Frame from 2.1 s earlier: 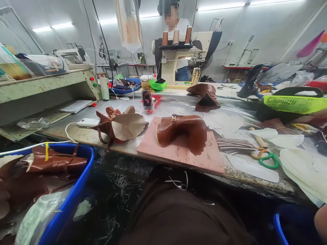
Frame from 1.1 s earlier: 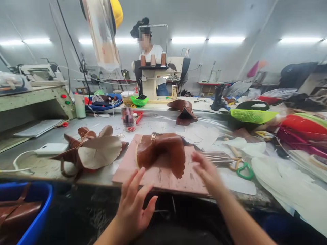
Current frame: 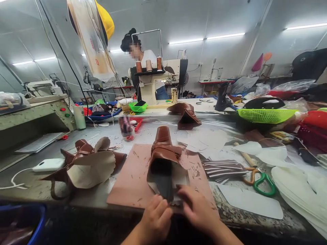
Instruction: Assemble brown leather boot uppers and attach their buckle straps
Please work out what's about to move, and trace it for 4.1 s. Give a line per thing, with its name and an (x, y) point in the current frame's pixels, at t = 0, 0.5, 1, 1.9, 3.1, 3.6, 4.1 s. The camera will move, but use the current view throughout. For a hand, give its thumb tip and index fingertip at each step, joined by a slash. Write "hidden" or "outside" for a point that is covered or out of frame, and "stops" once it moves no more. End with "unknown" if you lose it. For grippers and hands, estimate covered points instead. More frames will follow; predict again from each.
brown leather boot upper with black lining: (166, 165) (165, 161) (167, 163) (181, 166) (180, 210) (176, 211) (174, 206)
left hand: (164, 208)/(171, 207) (182, 228)/(185, 202) (165, 190)/(168, 188) (159, 153)/(158, 148) (147, 235)/(155, 211) unknown
right hand: (183, 201)/(176, 195) (165, 187)/(161, 178) (183, 199)/(180, 199) (201, 186)/(193, 176) (198, 229)/(193, 229) (195, 215)/(197, 225) (206, 226)/(201, 234)

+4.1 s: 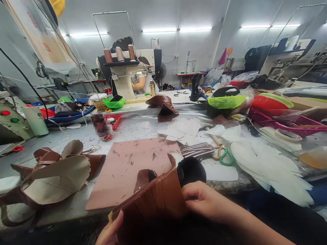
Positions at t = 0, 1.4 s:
brown leather boot upper with black lining: (156, 196) (151, 179)
left hand: (122, 213)/(129, 203) (117, 203)/(118, 189)
right hand: (182, 206)/(179, 213) (175, 191)/(172, 193)

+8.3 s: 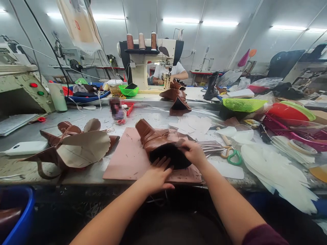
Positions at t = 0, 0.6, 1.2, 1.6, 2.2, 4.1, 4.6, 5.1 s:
brown leather boot upper with black lining: (161, 145) (156, 145) (156, 145) (155, 145) (169, 142) (179, 146) stops
left hand: (172, 188)/(172, 167) (158, 197)/(163, 169) (172, 192)/(174, 169) (178, 179)/(180, 164) (169, 176)/(171, 175) (171, 181)/(180, 172) (171, 180)/(179, 172) (175, 184)/(180, 169)
right hand: (180, 147)/(178, 148) (180, 161)/(185, 162) (181, 162)/(183, 160) (171, 155)/(170, 156) (182, 151)/(177, 149) (181, 159)/(178, 146) unknown

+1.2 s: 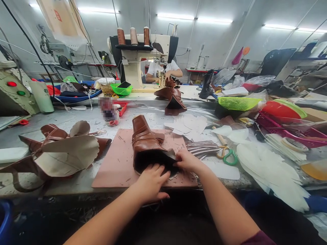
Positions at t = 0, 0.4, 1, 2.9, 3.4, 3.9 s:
brown leather boot upper with black lining: (150, 148) (149, 148) (164, 144) (175, 149) stops
left hand: (167, 198)/(169, 173) (174, 184)/(175, 168) (165, 181)/(166, 180) (167, 186)/(175, 176) (166, 186)/(175, 176) (171, 189)/(176, 173)
right hand: (176, 165)/(179, 163) (166, 159)/(165, 159) (177, 154)/(172, 151) (176, 162)/(173, 148) unknown

